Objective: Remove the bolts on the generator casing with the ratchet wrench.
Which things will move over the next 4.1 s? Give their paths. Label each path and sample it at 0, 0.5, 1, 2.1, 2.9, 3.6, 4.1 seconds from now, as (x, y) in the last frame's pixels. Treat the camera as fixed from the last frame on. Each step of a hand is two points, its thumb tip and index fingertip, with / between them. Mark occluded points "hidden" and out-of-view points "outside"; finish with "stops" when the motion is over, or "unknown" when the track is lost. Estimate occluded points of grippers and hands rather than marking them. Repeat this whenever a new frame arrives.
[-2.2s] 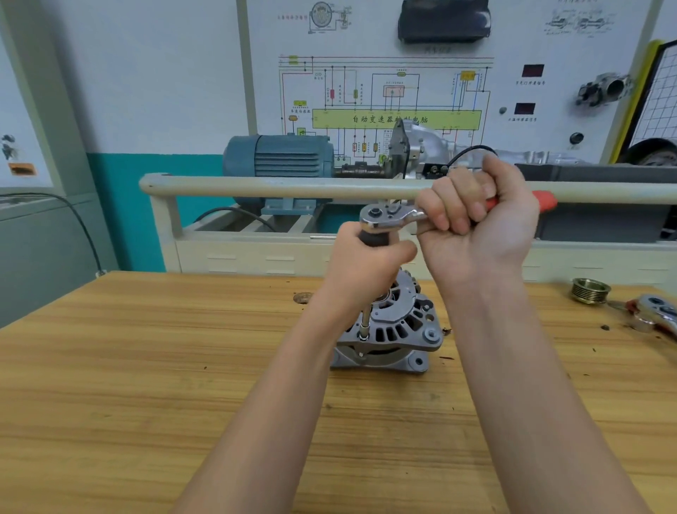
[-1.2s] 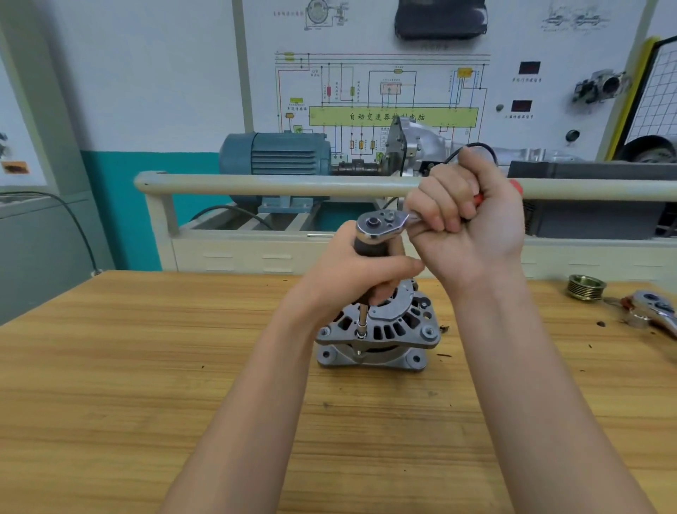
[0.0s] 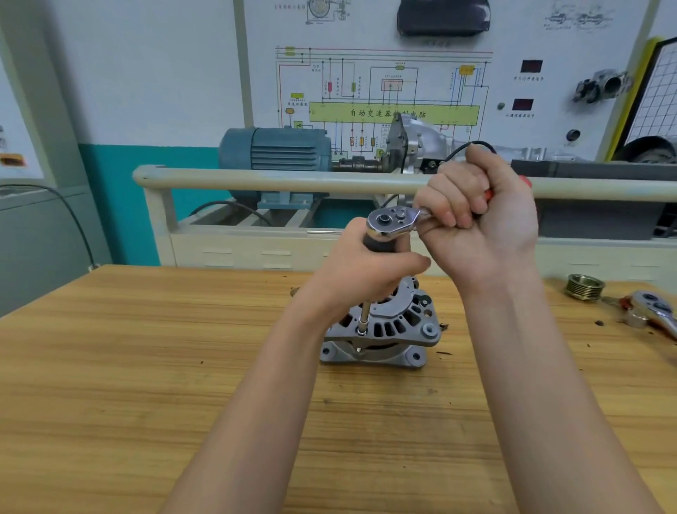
red-handled ratchet wrench with socket extension: (409, 216) (408, 215) (408, 207) (397, 208) (407, 217) stops
left hand: (419, 263)/(393, 271) (422, 266)/(392, 276) (413, 252)/(389, 259) (399, 235)/(379, 246) (423, 273)/(383, 276) (414, 258)/(385, 268) (425, 268)/(391, 279)

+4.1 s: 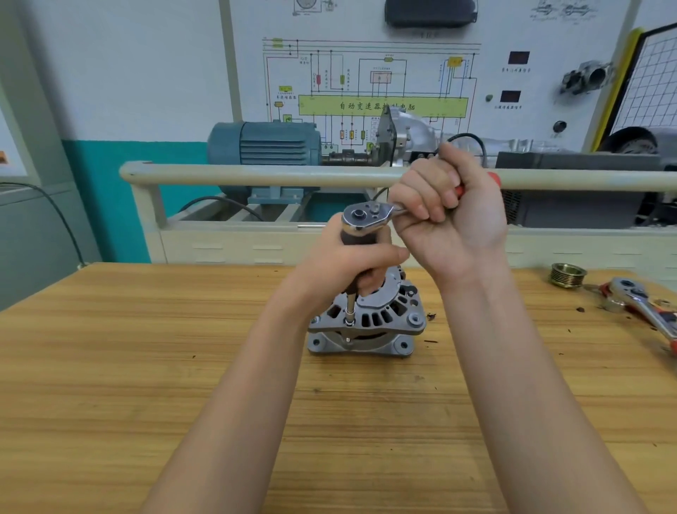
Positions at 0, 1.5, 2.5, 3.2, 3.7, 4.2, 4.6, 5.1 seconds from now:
red-handled ratchet wrench with socket extension: (387, 212) (390, 202) (386, 206) (388, 203) (387, 205) (381, 200) (393, 201) (388, 201)
left hand: (406, 258)/(374, 270) (384, 229)/(371, 242) (402, 246)/(372, 264) (400, 245)/(371, 255) (400, 255)/(372, 266) (383, 229)/(364, 243) (388, 230)/(370, 242) (394, 243)/(367, 254)
right hand: (434, 144)/(466, 187) (462, 154)/(474, 195) (442, 136)/(468, 182) (443, 139)/(467, 184) (442, 141)/(466, 187) (453, 144)/(464, 188) (462, 148)/(476, 192) (451, 140)/(467, 185)

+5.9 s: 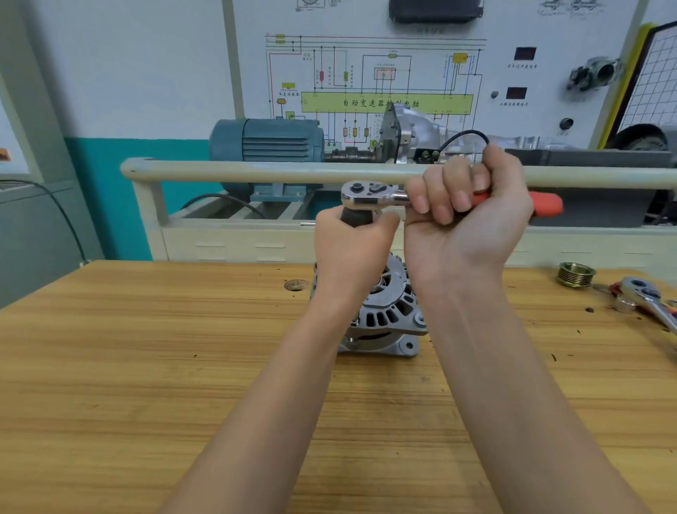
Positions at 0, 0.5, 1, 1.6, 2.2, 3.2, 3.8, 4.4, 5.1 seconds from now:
red-handled ratchet wrench with socket extension: (394, 196) (408, 197) (406, 202) (406, 201) (400, 198) (386, 194) (387, 196) (395, 196) (389, 195)
left hand: (387, 226)/(371, 236) (403, 232)/(380, 242) (418, 248)/(386, 263) (421, 257)/(388, 267) (411, 246)/(383, 261) (385, 222)/(366, 234) (384, 224)/(367, 235) (388, 227)/(372, 240) (384, 231)/(367, 238)
right hand: (473, 147)/(483, 190) (471, 145)/(493, 183) (459, 139)/(485, 180) (455, 136)/(482, 181) (457, 129)/(486, 179) (467, 145)/(475, 191) stops

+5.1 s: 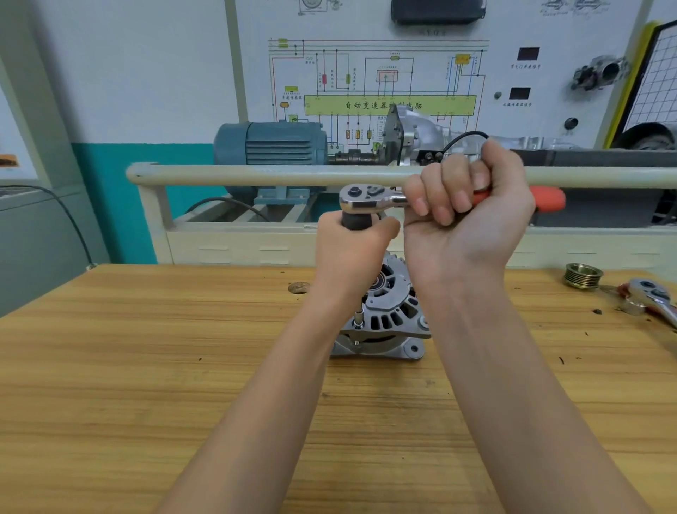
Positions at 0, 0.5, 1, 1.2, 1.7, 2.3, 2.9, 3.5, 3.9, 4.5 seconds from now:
red-handled ratchet wrench with socket extension: (392, 198) (397, 197) (409, 204) (396, 197) (406, 200) (404, 199) (405, 200) (406, 200) (397, 194) (390, 195)
left hand: (388, 234)/(371, 241) (394, 235)/(373, 246) (413, 256)/(384, 267) (395, 230)/(378, 247) (407, 244)/(382, 256) (410, 245)/(381, 260) (415, 247)/(384, 262) (416, 249)/(385, 265) (402, 237)/(379, 253) (395, 233)/(374, 247)
right hand: (471, 144)/(485, 189) (472, 143)/(486, 185) (462, 135)/(493, 179) (475, 145)/(487, 187) (474, 141)/(498, 182) (469, 133)/(495, 177) (462, 132)/(492, 179) (463, 131)/(491, 177) (468, 133)/(488, 177) (465, 132)/(482, 180)

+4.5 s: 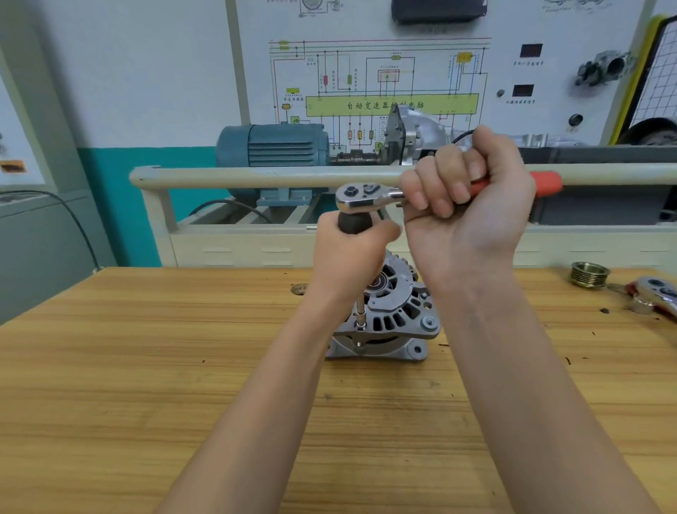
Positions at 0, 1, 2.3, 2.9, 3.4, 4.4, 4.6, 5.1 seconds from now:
red-handled ratchet wrench with socket extension: (389, 195) (408, 198) (394, 196) (390, 197) (402, 197) stops
left hand: (395, 233)/(374, 248) (409, 236)/(383, 253) (390, 234)/(371, 245) (388, 230)/(368, 242) (392, 231)/(379, 247) (417, 254)/(385, 269) (393, 230)/(377, 244) (409, 241)/(381, 255)
right hand: (464, 130)/(482, 179) (470, 135)/(496, 178) (472, 136)/(486, 182) (470, 139)/(482, 185) (481, 137)/(494, 183) (459, 126)/(490, 176) (476, 137)/(493, 184) (466, 132)/(494, 176)

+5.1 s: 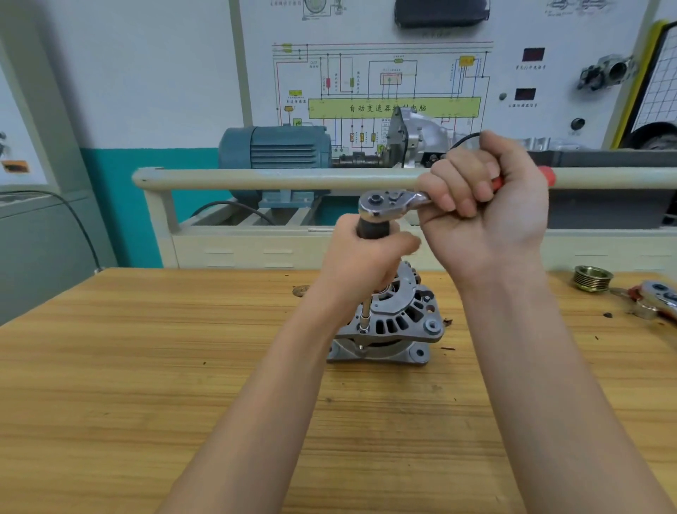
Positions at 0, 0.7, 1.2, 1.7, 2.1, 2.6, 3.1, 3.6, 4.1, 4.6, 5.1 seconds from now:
left hand: (414, 244)/(386, 258) (407, 238)/(390, 253) (425, 250)/(393, 267) (428, 264)/(398, 278) (404, 239)/(381, 252) (400, 232)/(385, 254) (412, 237)/(387, 251) (427, 254)/(395, 267) (426, 260)/(398, 271) (398, 232)/(378, 249) (396, 230)/(378, 243)
right hand: (472, 135)/(500, 179) (482, 139)/(505, 183) (477, 137)/(504, 181) (468, 135)/(499, 182) (479, 139)/(499, 185) (484, 145)/(505, 187) (483, 138)/(507, 182) (474, 135)/(504, 178) (472, 133)/(505, 178) (475, 136)/(492, 186) (482, 139)/(495, 186)

